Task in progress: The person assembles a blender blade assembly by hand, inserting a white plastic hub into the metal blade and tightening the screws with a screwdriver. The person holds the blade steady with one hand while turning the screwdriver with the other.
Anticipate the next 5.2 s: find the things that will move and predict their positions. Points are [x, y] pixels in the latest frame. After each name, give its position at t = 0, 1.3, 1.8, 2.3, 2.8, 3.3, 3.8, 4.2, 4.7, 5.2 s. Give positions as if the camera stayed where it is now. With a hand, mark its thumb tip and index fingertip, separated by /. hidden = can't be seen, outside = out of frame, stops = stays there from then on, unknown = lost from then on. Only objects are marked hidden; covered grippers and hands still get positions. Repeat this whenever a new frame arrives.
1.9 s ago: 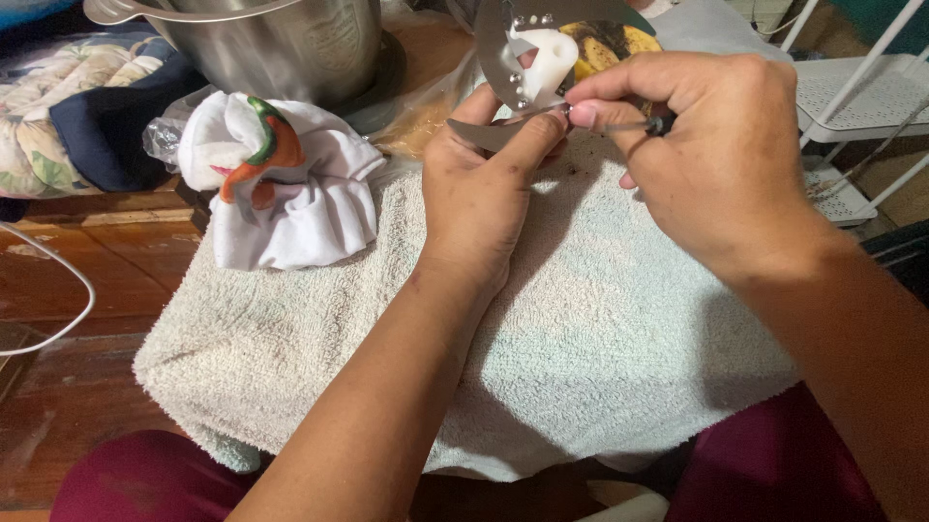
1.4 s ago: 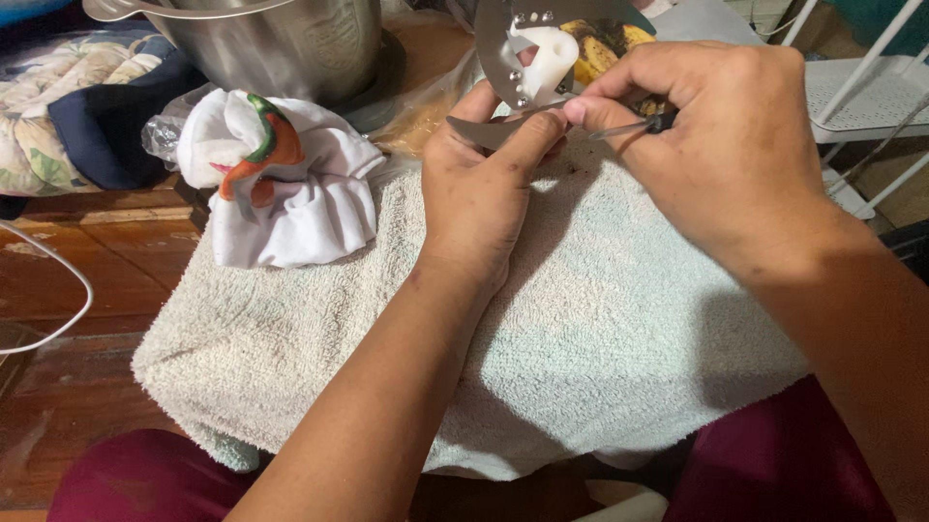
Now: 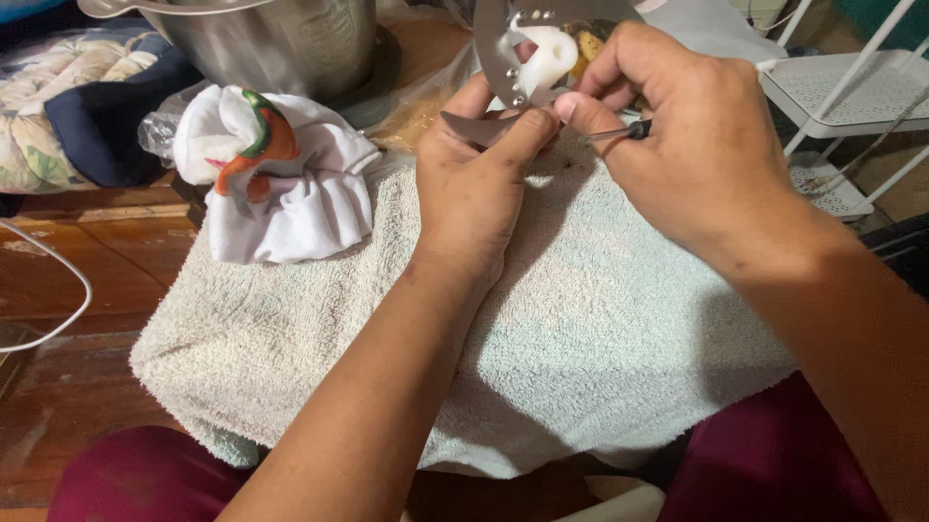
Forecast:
small black-handled screwdriver: [634, 130] [619, 138] [632, 109] [621, 106] [622, 102] [584, 106] [609, 97] [589, 114] [591, 111] [586, 99]
left hand: [551, 110]/[540, 60] [553, 107]/[539, 63] [540, 110]/[520, 56] [541, 109]/[522, 59] [540, 113]/[521, 66] [538, 118]/[520, 67] [535, 116]/[512, 70] [541, 117]/[521, 65] [535, 121]/[521, 67] [533, 119]/[511, 64]
right hand: [559, 101]/[577, 89] [561, 106]/[588, 92] [590, 127]/[609, 111] [621, 130]/[610, 99] [612, 119]/[606, 87] [591, 88]/[613, 96] [615, 110]/[631, 101] [599, 100]/[634, 130] [595, 69]/[630, 110] [583, 66]/[614, 76]

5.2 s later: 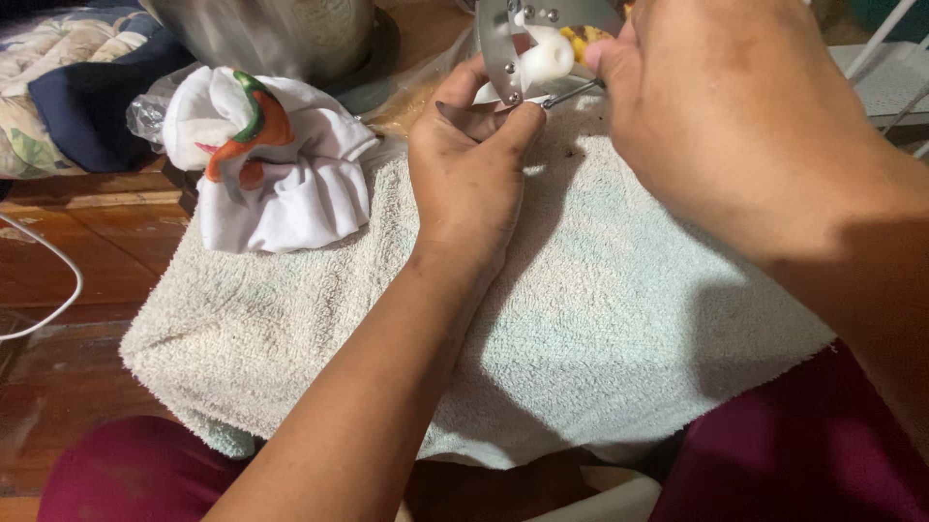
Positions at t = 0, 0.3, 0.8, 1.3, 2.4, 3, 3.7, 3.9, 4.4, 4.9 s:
metal chopper blades with white hub: [531, 64] [525, 60] [534, 64] [523, 59] [547, 64] [553, 70] [536, 56] [537, 53] stops
small black-handled screwdriver: [592, 86] [594, 86] [582, 98] [595, 96] [615, 99] [616, 89] stops
left hand: [537, 107]/[515, 50] [535, 102]/[513, 50] [537, 105]/[516, 60] [527, 103]/[507, 47] [540, 120]/[533, 46] [546, 123]/[539, 50] [541, 92]/[533, 56] [541, 92]/[536, 60] [538, 87]/[534, 54] [538, 89]/[531, 54]
right hand: [591, 51]/[622, 63] [602, 87]/[618, 87] [597, 81]/[612, 82] [621, 98]/[625, 126] [550, 101]/[550, 95] [560, 110]/[575, 92] [553, 99]/[558, 87] [562, 98]/[567, 92] [613, 109]/[612, 80] [610, 110]/[613, 83]

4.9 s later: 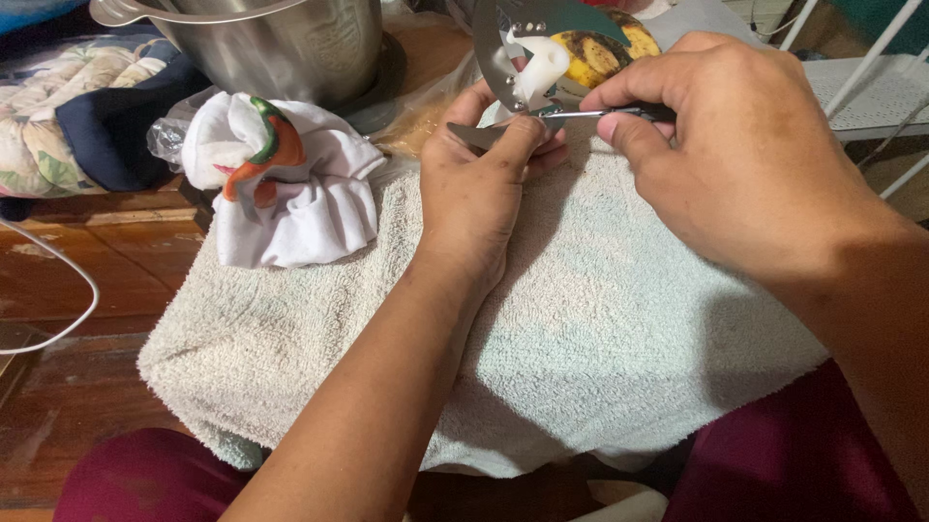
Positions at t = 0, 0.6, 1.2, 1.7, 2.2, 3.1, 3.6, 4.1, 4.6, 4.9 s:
metal chopper blades with white hub: [534, 73] [541, 81] [543, 83] [540, 91] [532, 80] [529, 82] [519, 79] [530, 91] [525, 88] [523, 88]
small black-handled screwdriver: [615, 112] [606, 117] [607, 108] [578, 121] [598, 95] [578, 105] [571, 110] [568, 103] [573, 110] [571, 116]
left hand: [536, 111]/[529, 78] [539, 128]/[521, 69] [545, 137]/[525, 76] [542, 142]/[526, 83] [537, 133]/[524, 79] [533, 132]/[513, 81] [527, 127]/[508, 76] [530, 134]/[512, 83] [531, 130]/[518, 82] [525, 130]/[516, 77]
right hand: [604, 131]/[608, 106] [596, 131]/[608, 105] [613, 122]/[620, 93] [589, 104]/[626, 135] [594, 93]/[614, 75] [590, 86]/[615, 92] [593, 120]/[606, 94] [572, 63]/[599, 92] [595, 108]/[610, 89] [582, 96]/[611, 122]

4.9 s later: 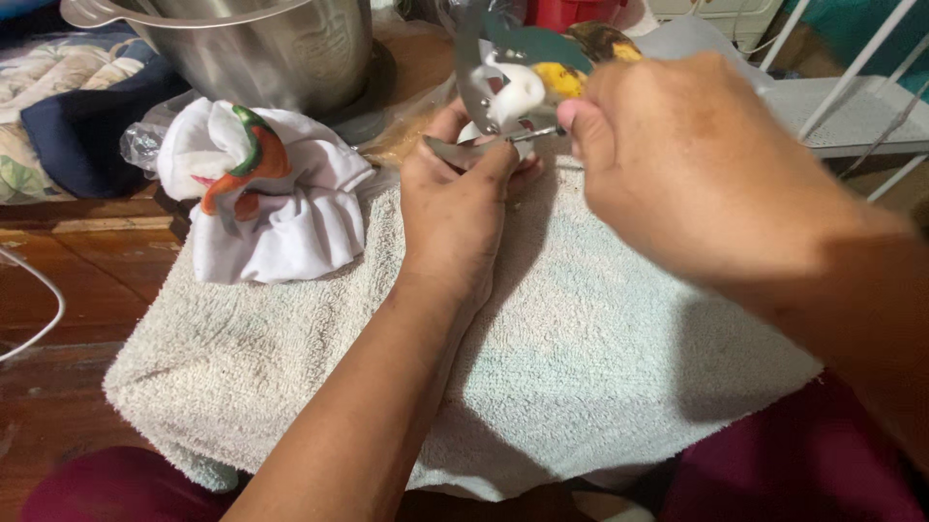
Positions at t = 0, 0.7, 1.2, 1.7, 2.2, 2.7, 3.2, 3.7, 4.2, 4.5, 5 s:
metal chopper blades with white hub: [509, 100] [511, 101] [520, 113] [520, 111] [519, 73] [563, 68] [536, 63] [515, 63] [519, 68] stops
small black-handled screwdriver: [559, 130] [560, 135] [543, 151] [532, 157] [609, 140] [692, 60] [656, 125] [712, 83] [628, 21] [625, 32] [601, 69]
left hand: [512, 142]/[503, 88] [513, 145]/[503, 94] [516, 150]/[509, 89] [515, 140]/[511, 88] [517, 121]/[507, 65] [550, 180]/[557, 79] [529, 116]/[525, 48] [507, 110]/[507, 70] [513, 120]/[501, 73] stops
right hand: [569, 111]/[599, 137] [569, 122]/[587, 123] [560, 157]/[589, 177] [567, 158]/[572, 153] [614, 121]/[573, 153] [653, 59]/[621, 59] [599, 101]/[575, 125] [714, 97]/[699, 100] outside/[697, 52] outside/[656, 31] [600, 62]/[613, 61]

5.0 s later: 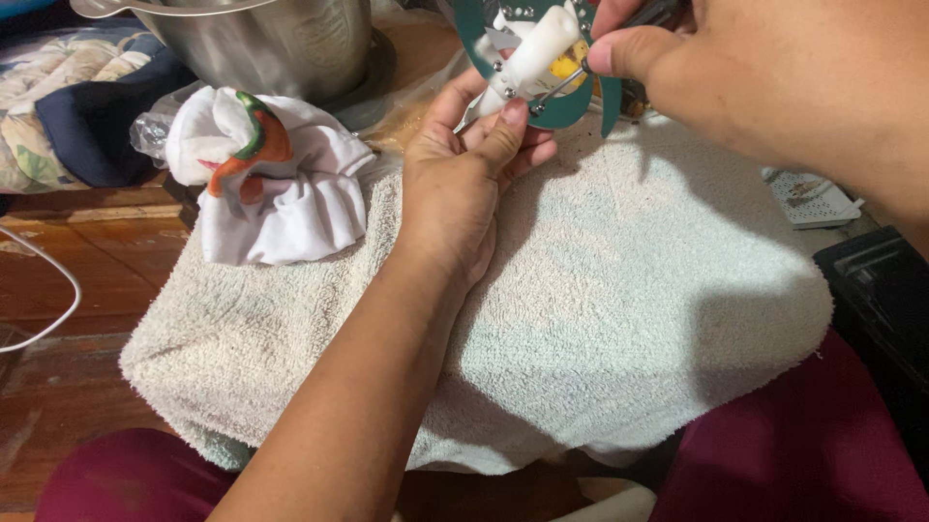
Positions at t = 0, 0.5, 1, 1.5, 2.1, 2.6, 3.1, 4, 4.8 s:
small black-handled screwdriver: [607, 55] [597, 70] [599, 78] [575, 73] [579, 73] [588, 76] [565, 71] stops
left hand: [518, 104]/[508, 65] [519, 110]/[506, 67] [522, 116]/[509, 70] [512, 118]/[500, 76] [510, 119]/[498, 74] [510, 110]/[492, 66] [504, 114]/[486, 74] [499, 110]/[485, 72] [506, 117]/[488, 71]
right hand: [606, 48]/[619, 47] [601, 44]/[615, 43] [637, 41]/[662, 18] [582, 32]/[573, 21] [583, 44]/[585, 30] [607, 44]/[613, 33] [577, 43]/[565, 28] [590, 29]/[581, 15] [567, 21]/[571, 17]

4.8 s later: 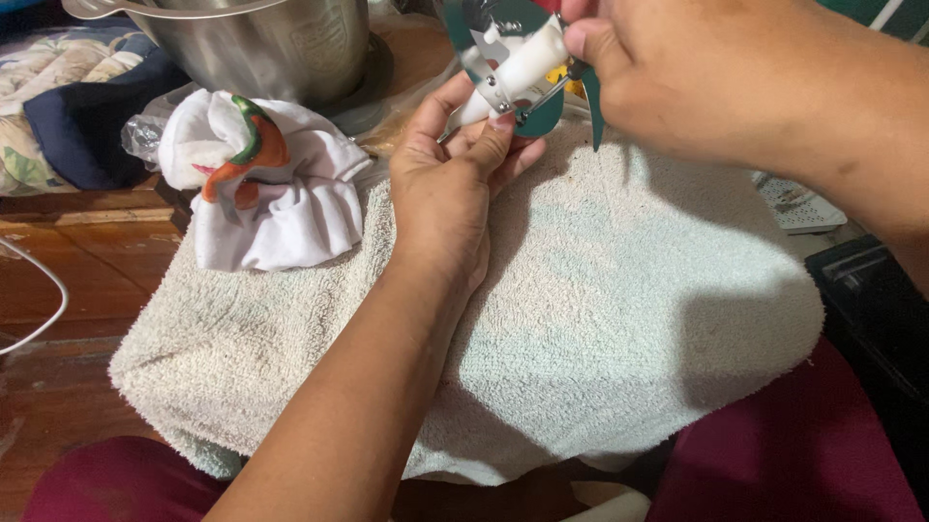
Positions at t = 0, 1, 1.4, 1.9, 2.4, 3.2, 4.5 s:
metal chopper blades with white hub: [521, 68] [517, 61] [516, 59] [511, 61] stops
small black-handled screwdriver: [570, 74] [581, 69] [577, 54] [571, 66] [567, 66] [555, 65] [557, 59]
right hand: [567, 23]/[570, 18] [616, 11]/[646, 37] [598, 1]/[600, 18] outside/[599, 21] outside/[611, 25] [602, 57]/[564, 39] [555, 0]/[563, 13]

